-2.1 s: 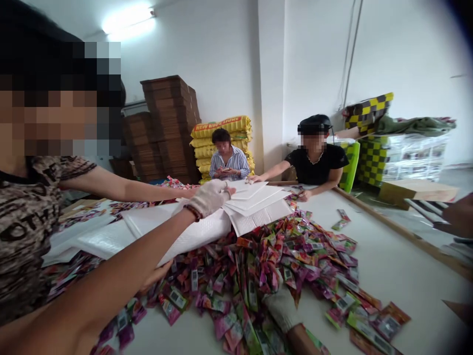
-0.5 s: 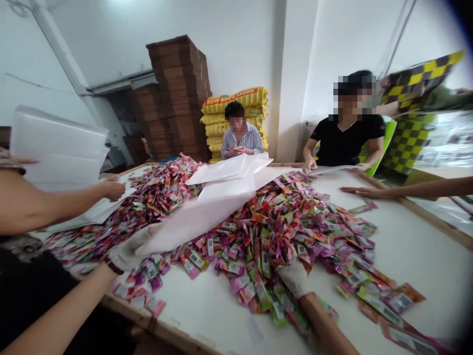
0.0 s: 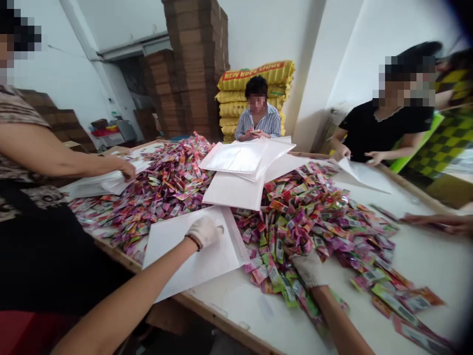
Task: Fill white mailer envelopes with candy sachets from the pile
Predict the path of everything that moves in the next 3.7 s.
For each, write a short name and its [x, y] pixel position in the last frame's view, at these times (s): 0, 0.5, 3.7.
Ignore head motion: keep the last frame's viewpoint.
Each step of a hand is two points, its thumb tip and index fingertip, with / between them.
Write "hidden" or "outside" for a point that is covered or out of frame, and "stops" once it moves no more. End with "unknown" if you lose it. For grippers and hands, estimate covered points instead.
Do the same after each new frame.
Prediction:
white bubble mailer envelope: [188, 252] [183, 245] [238, 227]
handful of colorful candy sachets: [299, 244] [276, 220] [225, 216]
left hand: [218, 227]/[212, 226] [213, 249]/[216, 246] [200, 172]/[200, 176]
right hand: [284, 247]/[296, 230] [267, 236]/[287, 211] [318, 211]/[324, 172]

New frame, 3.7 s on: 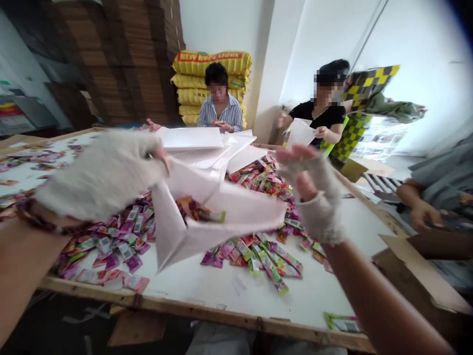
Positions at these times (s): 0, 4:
white bubble mailer envelope: [211, 219] [271, 184]
left hand: [163, 165]/[164, 170] [257, 198]/[250, 183]
right hand: [280, 193]/[283, 159] [271, 196]/[282, 171]

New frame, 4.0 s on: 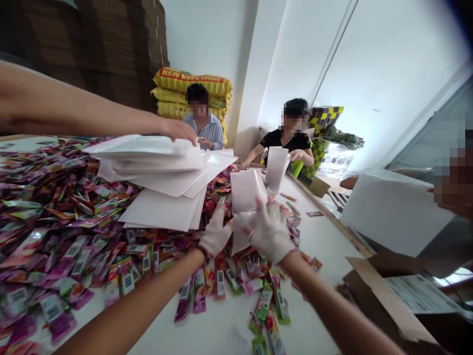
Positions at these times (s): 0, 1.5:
left hand: [233, 225]/[227, 207] [164, 285]/[168, 278]
right hand: [248, 223]/[258, 196] [197, 278]/[210, 244]

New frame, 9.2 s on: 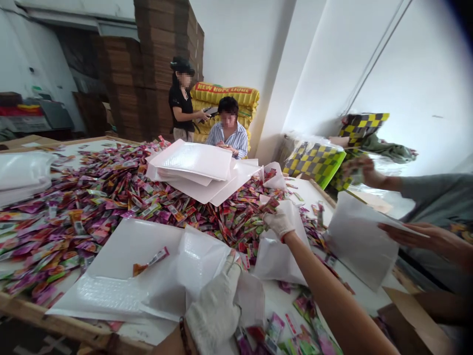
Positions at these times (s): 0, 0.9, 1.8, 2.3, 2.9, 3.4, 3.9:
white bubble mailer envelope: hidden [190, 267] [203, 278] [214, 270] [231, 258] [263, 218] [270, 213]

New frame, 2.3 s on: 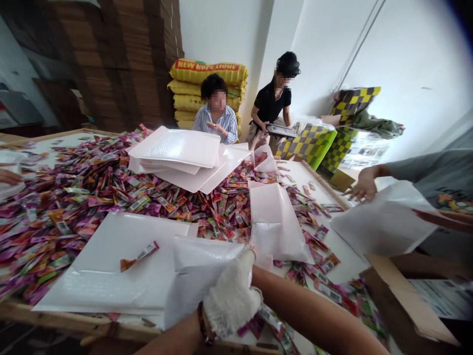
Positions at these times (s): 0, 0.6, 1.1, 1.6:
white bubble mailer envelope: [204, 257] [219, 245] [254, 203] [261, 197]

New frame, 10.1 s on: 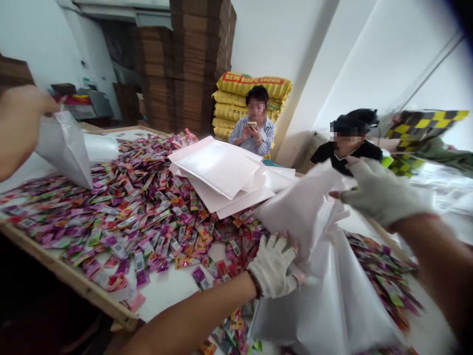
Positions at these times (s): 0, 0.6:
white bubble mailer envelope: [302, 212] [314, 210]
left hand: [303, 279]/[297, 244] [231, 194]/[236, 187]
right hand: [326, 181]/[348, 163] [294, 238]/[299, 224]

